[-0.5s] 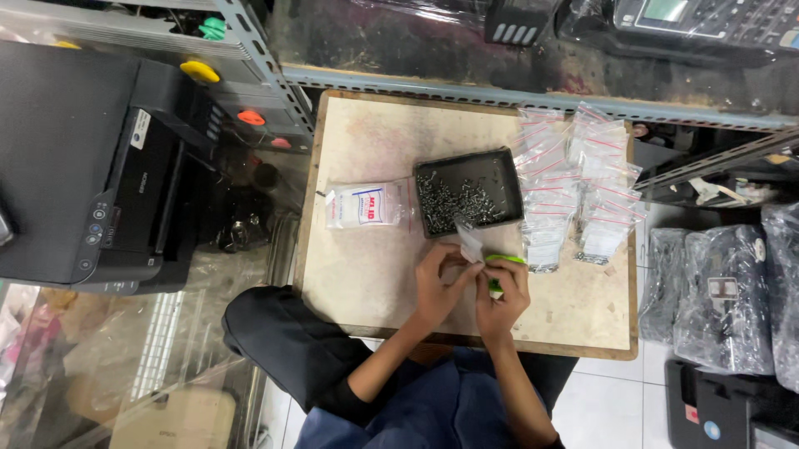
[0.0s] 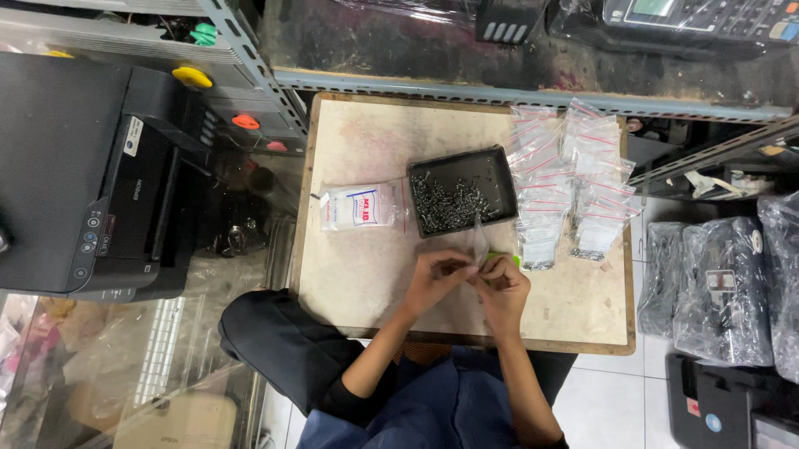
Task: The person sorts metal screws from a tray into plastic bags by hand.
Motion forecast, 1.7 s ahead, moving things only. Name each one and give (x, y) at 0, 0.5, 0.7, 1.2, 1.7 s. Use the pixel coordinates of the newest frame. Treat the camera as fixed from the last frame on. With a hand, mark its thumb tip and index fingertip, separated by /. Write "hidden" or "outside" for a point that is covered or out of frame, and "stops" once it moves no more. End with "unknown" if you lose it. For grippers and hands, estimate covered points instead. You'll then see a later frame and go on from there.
small clear zip bag: (479, 244) (465, 252) (459, 254) (465, 267) (475, 297)
left hand: (477, 266)/(473, 262) (465, 266)/(467, 264) (467, 269)/(465, 255) (472, 282)/(470, 246) (474, 320)/(483, 277)
right hand: (467, 265)/(486, 285) (463, 282)/(482, 286) (472, 269)/(484, 274) (475, 271)/(474, 265) (479, 306)/(483, 304)

